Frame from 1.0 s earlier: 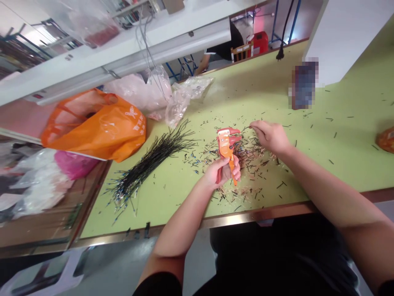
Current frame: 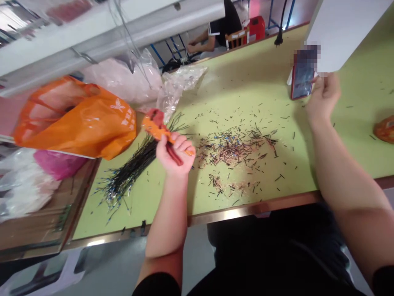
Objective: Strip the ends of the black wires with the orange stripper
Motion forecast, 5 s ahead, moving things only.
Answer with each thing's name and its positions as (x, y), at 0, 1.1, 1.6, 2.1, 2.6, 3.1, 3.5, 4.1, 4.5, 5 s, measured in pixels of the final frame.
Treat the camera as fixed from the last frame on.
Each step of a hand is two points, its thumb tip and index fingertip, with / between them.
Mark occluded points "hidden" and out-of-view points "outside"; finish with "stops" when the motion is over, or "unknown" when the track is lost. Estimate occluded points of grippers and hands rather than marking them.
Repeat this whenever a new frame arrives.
orange wire stripper: (160, 131) (221, 142) (219, 141) (219, 141) (219, 140) (218, 140) (217, 140) (216, 137) (218, 139) (199, 140)
thin black wire: hidden (240, 123) (241, 124) (241, 122) (242, 121) (241, 123) (242, 123) (247, 118) (253, 116) (256, 119)
left hand: (169, 130)/(177, 142) (221, 154)/(232, 157) (223, 154)/(233, 156) (227, 154)/(231, 158) (225, 154)/(231, 156) (226, 154)/(230, 158) (226, 151)/(225, 160) (218, 149)/(224, 155) (219, 154)/(224, 160) (206, 149)/(206, 151)

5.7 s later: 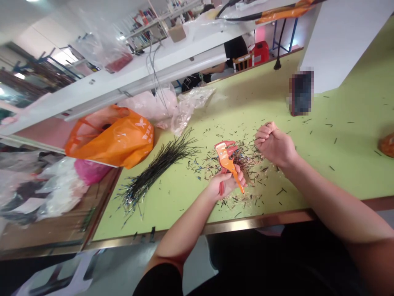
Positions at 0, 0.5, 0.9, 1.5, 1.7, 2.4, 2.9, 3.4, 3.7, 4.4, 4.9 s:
thin black wire: (260, 141) (256, 143) (255, 144) (254, 143) (254, 143) (260, 142) (261, 143) (252, 146) (252, 145) (250, 148) (257, 143)
left hand: (232, 175)/(237, 173) (236, 180)/(242, 178) (236, 175)/(238, 180) (234, 175)/(238, 179) (234, 173)/(235, 179) (216, 168)/(219, 174) (233, 175)/(238, 178) (234, 177)/(239, 180) (233, 175)/(237, 178) (232, 170)/(232, 180) (218, 164)/(221, 174)
right hand: (269, 119)/(274, 131) (262, 124)/(267, 135) (262, 125)/(269, 136) (261, 127)/(268, 136) (260, 126)/(268, 136) (282, 115)/(293, 122) (268, 122)/(275, 132) (258, 129)/(265, 138) (260, 127)/(267, 139) (254, 135)/(264, 141) (281, 119)/(293, 124)

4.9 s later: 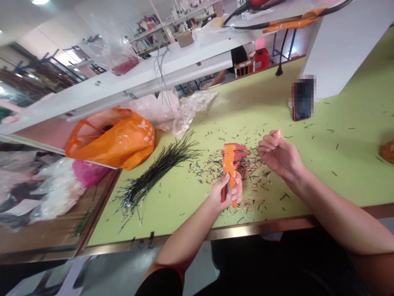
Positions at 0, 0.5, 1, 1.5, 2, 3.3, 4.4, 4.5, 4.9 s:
orange wire stripper: (230, 161) (238, 168) (229, 162) (232, 164) (236, 165) (239, 168) stops
left hand: (221, 168)/(223, 178) (241, 186)/(249, 188) (234, 175)/(240, 176) (238, 178)/(243, 177) (239, 180)/(246, 180) (243, 182)/(247, 182) (245, 186)/(249, 184) stops
right hand: (284, 125)/(296, 130) (267, 131)/(274, 144) (290, 114)/(285, 118) (292, 111)/(301, 108) (293, 110)/(302, 106) (298, 112)/(296, 113) (300, 122)/(298, 120) (300, 124)/(298, 122) (294, 123)/(293, 120)

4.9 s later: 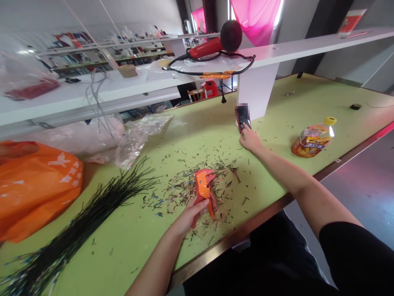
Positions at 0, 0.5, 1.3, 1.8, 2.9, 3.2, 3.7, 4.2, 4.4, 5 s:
orange wire stripper: (203, 186) (203, 185) (202, 185) (190, 182) (196, 186) (194, 185) (193, 182) (194, 182) (196, 184) (187, 183)
thin black wire: hidden hidden hidden (221, 152) (214, 167) (213, 167) (217, 163) (219, 160) (220, 159) (225, 154)
left hand: (209, 201)/(213, 198) (209, 201)/(213, 199) (208, 200)/(212, 198) (197, 193)/(203, 192) (201, 200)/(209, 200) (202, 198)/(203, 205) (195, 196)/(203, 199) (196, 202)/(204, 201) (198, 205)/(208, 201) (194, 206)/(200, 193)
right hand: (242, 136)/(241, 134) (246, 136)/(245, 135) (244, 137)/(242, 136) (224, 139)/(230, 144) (216, 150)/(226, 158) (215, 148)/(226, 159) (221, 143)/(230, 154) (226, 140)/(236, 153) (225, 140)/(237, 153) (229, 136)/(239, 148)

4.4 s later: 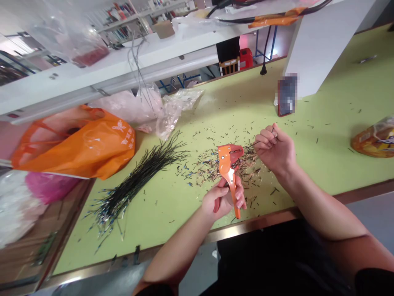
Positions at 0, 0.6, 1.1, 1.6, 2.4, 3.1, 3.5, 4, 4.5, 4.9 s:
orange wire stripper: (227, 165) (217, 163) (224, 166) (218, 165) (222, 165) (179, 159) (218, 164) (227, 171) (224, 168) (222, 168)
thin black wire: (255, 143) (260, 139) (252, 148) (255, 146) (251, 149) (252, 149) (253, 149) (240, 155) (237, 155) (235, 155)
left hand: (229, 188)/(237, 185) (223, 186)/(229, 175) (230, 190)/(236, 181) (223, 175)/(222, 183) (230, 180)/(232, 183) (194, 176)/(195, 176) (223, 180)/(231, 178) (229, 190)/(240, 187) (228, 186)/(237, 186) (228, 184)/(232, 189)
right hand: (266, 121)/(277, 139) (270, 117)/(280, 133) (258, 125)/(270, 140) (268, 121)/(280, 136) (256, 127)/(268, 142) (292, 109)/(304, 126) (256, 129)/(268, 142) (238, 145)/(248, 153) (233, 149)/(245, 158) (233, 151)/(245, 159)

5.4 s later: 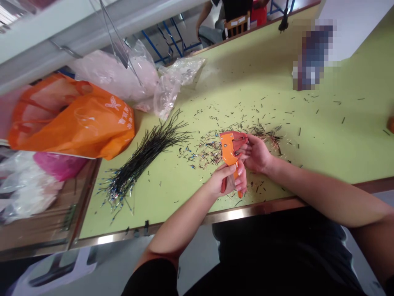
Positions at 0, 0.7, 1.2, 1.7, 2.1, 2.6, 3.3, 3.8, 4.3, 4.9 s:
orange wire stripper: (230, 151) (223, 144) (218, 141) (231, 149) (229, 148) (229, 149) (206, 138) (231, 151) (229, 150) (229, 148)
thin black wire: (245, 139) (241, 133) (249, 130) (249, 134) (248, 134) (247, 136) (267, 119) (249, 137) (248, 137) (251, 134)
left hand: (237, 166)/(236, 175) (228, 153)/(231, 164) (223, 154)/(222, 146) (232, 165)/(244, 153) (232, 164)/(243, 155) (236, 159)/(237, 164) (212, 148)/(217, 150) (233, 169)/(242, 163) (234, 162)/(238, 167) (230, 160)/(236, 167)
right hand: (238, 135)/(251, 144) (243, 127)/(253, 136) (247, 120)/(256, 133) (254, 112)/(267, 127) (255, 116)/(266, 130) (253, 119)/(263, 131) (280, 96)/(293, 114) (253, 116)/(267, 130) (252, 119)/(264, 132) (258, 112)/(272, 128)

